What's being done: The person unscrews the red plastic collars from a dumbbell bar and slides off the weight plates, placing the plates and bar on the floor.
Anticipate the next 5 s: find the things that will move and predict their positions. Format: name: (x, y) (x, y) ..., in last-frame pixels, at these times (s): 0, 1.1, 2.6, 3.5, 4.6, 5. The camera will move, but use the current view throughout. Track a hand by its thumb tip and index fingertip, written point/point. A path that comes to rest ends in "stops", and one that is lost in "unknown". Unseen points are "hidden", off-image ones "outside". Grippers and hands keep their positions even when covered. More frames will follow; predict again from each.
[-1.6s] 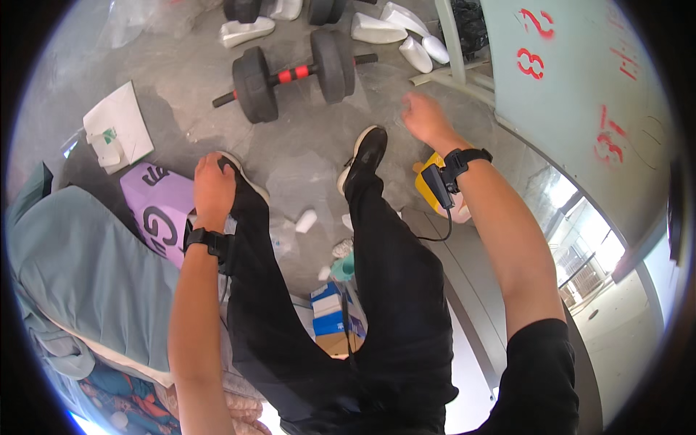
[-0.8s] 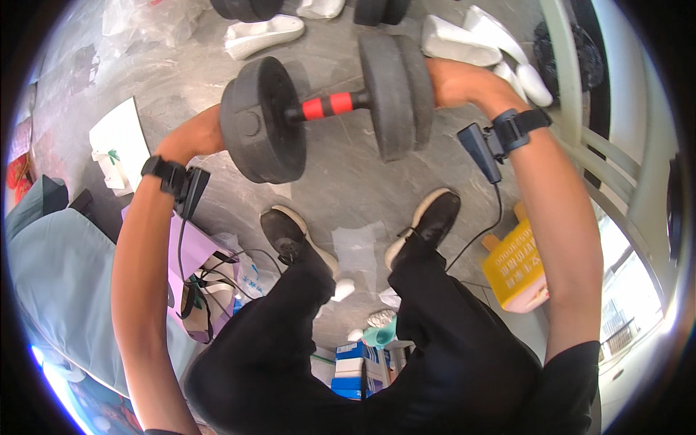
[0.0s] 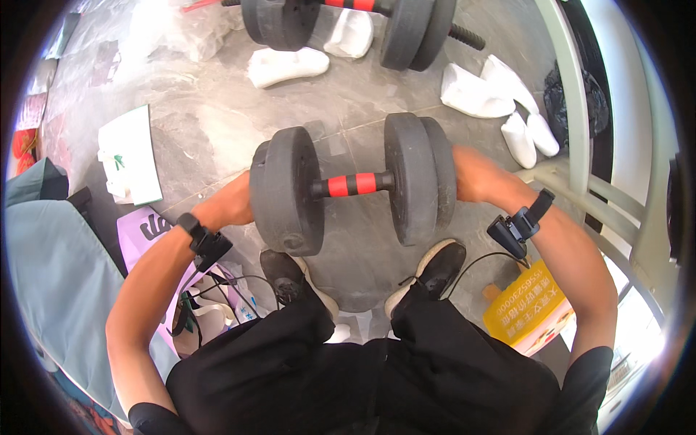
black dumbbell with red-striped handle: (351, 185) (359, 170) (359, 154) (369, 148) (363, 121) (350, 135)
left hand: (280, 208)/(293, 188) (275, 171)/(276, 160) (274, 171)/(284, 153) (283, 182)/(295, 168) (272, 133)/(270, 125) (266, 157)/(272, 141)
right hand: (444, 190)/(440, 179) (448, 195)/(445, 189) (449, 180)/(449, 163) (449, 162)/(436, 133) (447, 140)/(445, 125) (452, 148)/(448, 133)

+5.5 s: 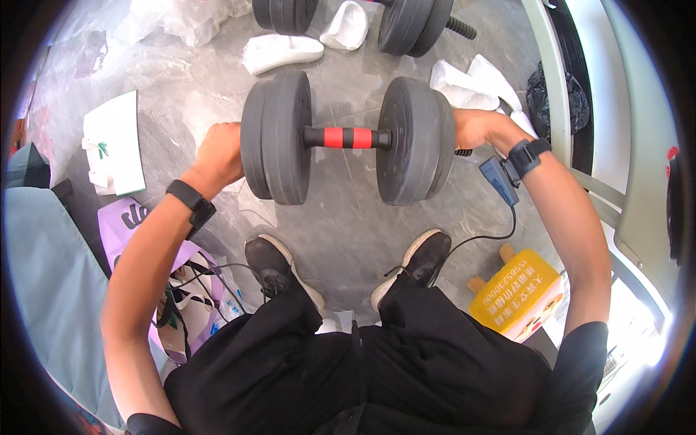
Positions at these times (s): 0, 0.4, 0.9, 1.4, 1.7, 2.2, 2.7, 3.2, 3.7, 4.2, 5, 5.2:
black dumbbell with red-striped handle: (348, 138) (347, 138) (353, 133) (362, 127) (349, 133) (360, 122) (361, 114) (361, 114) (360, 121) (356, 108) (357, 116) (357, 120)
red plastic collar: hidden hidden hidden (269, 123) (266, 129) (270, 115) (270, 118) (272, 128) (274, 138) hidden hidden hidden
left hand: (253, 153)/(253, 142) (256, 170)/(259, 161) (261, 149)/(260, 139) (265, 146)/(268, 133) (265, 144)/(264, 132) (267, 131)/(261, 117) (263, 132)/(258, 118) (266, 146)/(277, 135) (266, 152)/(264, 137) (264, 118)/(260, 101) (263, 124)/(259, 111) (272, 142)/(271, 132)
right hand: (443, 159)/(430, 150) (447, 148)/(446, 123) (445, 152)/(441, 147) (447, 147)/(442, 131) (472, 121)/(453, 82) (341, 130)/(343, 121) (340, 126)/(341, 113) (332, 125)/(336, 117) (338, 131)/(338, 128) (335, 120)/(337, 113) (338, 121)/(333, 116) (337, 124)/(333, 119)

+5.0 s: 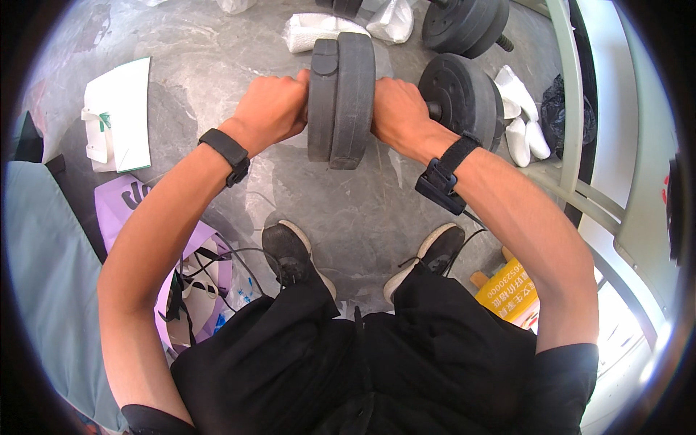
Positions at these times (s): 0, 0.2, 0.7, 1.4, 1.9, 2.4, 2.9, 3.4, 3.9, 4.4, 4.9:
black dumbbell with red-striped handle: (397, 108) (395, 112) (383, 111) (386, 117) (384, 114) (385, 119) (385, 120) (383, 125) (388, 132) (381, 117) (385, 124)
left hand: (298, 104)/(295, 90) (305, 124)/(303, 113) (300, 138)/(301, 113) (300, 148)/(290, 146) (289, 148)/(293, 133) (293, 138)/(296, 128) (296, 148)/(305, 130) (301, 135)/(296, 129) (304, 165)/(308, 147) (287, 137)/(280, 136) (298, 146)/(302, 126)
right hand: (378, 110)/(372, 105) (375, 113)/(370, 108) (367, 120)/(362, 112) (366, 130)/(363, 119) (488, 124)/(479, 101) (468, 130)/(464, 111) (467, 135)/(465, 118) (461, 137)/(461, 107) (470, 141)/(463, 127) (470, 131)/(468, 115) (471, 141)/(462, 130)

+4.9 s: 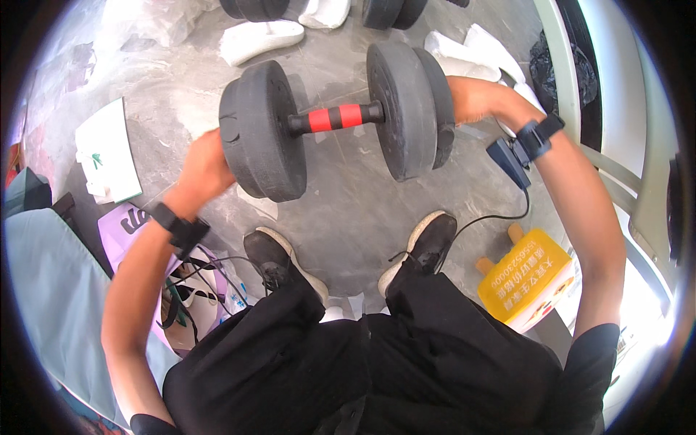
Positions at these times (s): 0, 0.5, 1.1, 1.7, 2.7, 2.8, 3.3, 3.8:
black dumbbell with red-striped handle: (335, 117) (329, 112) (335, 143) (340, 134) (343, 122) (342, 123) (341, 127) (347, 130)
left hand: (251, 158)/(251, 138) (247, 137)/(247, 123) (253, 187)/(255, 174) (257, 161)/(260, 145) (256, 155)/(256, 141) (253, 166)/(255, 163) (244, 161)/(239, 122) (251, 161)/(249, 128)
right hand: (442, 118)/(431, 107) (429, 119)/(423, 98) (437, 137)/(428, 116) (442, 130)/(435, 111) (438, 123)/(431, 102) (437, 123)/(430, 102) (441, 132)/(433, 110) (440, 134)/(428, 109)

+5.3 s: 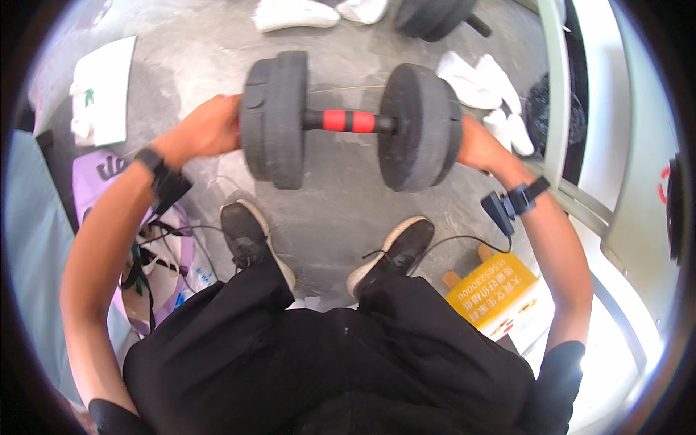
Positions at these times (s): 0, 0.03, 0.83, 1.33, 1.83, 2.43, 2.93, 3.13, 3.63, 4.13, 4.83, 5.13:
black dumbbell with red-striped handle: (349, 121) (346, 122) (340, 143) (339, 142) (333, 145) (331, 145) (340, 136) (331, 134) (332, 146) (329, 151) stops
left hand: (250, 134)/(256, 112) (247, 135)/(254, 110) (240, 153)/(232, 151) (246, 143)/(246, 128) (252, 158)/(256, 139) (232, 167)/(237, 164) (241, 137)/(245, 116) (243, 132)/(244, 118) (245, 158)/(245, 143) (243, 154)/(240, 148) (238, 166)/(241, 150) (247, 163)/(236, 160)
right hand: (437, 148)/(432, 128) (435, 149)/(430, 131) (425, 161)/(425, 128) (429, 164)/(433, 167) (430, 162)/(432, 151) (429, 149)/(431, 126) (431, 178)/(438, 178) (423, 166)/(433, 167) (424, 170)/(424, 152) (416, 167)/(420, 155) (425, 186)/(431, 188) (423, 174)/(425, 158)

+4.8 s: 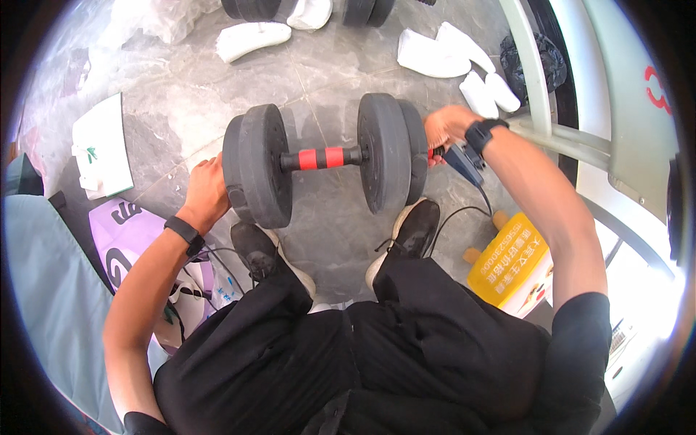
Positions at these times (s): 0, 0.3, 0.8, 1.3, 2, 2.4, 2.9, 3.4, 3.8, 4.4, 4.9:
black dumbbell with red-striped handle: (321, 159) (318, 158) (319, 149) (321, 169) (321, 160) (316, 146) (320, 142) (317, 165) (322, 172) (316, 158) (319, 157)
left hand: (238, 185)/(238, 171) (245, 181)/(234, 180) (238, 182)/(241, 161) (241, 196)/(227, 200) (250, 182)/(247, 172) (236, 173)/(234, 173) (232, 167)/(230, 148) (242, 194)/(247, 180) (236, 200)/(236, 181) (228, 196)/(231, 183) (236, 180)/(233, 172)
right hand: (419, 167)/(425, 167) (414, 155)/(413, 140) (415, 146)/(417, 141) (418, 157)/(417, 143) (417, 158)/(415, 153) (414, 142)/(411, 127) (416, 150)/(425, 150) (419, 155)/(420, 147) (418, 174)/(427, 169) (421, 151)/(418, 136) (422, 159)/(423, 153)

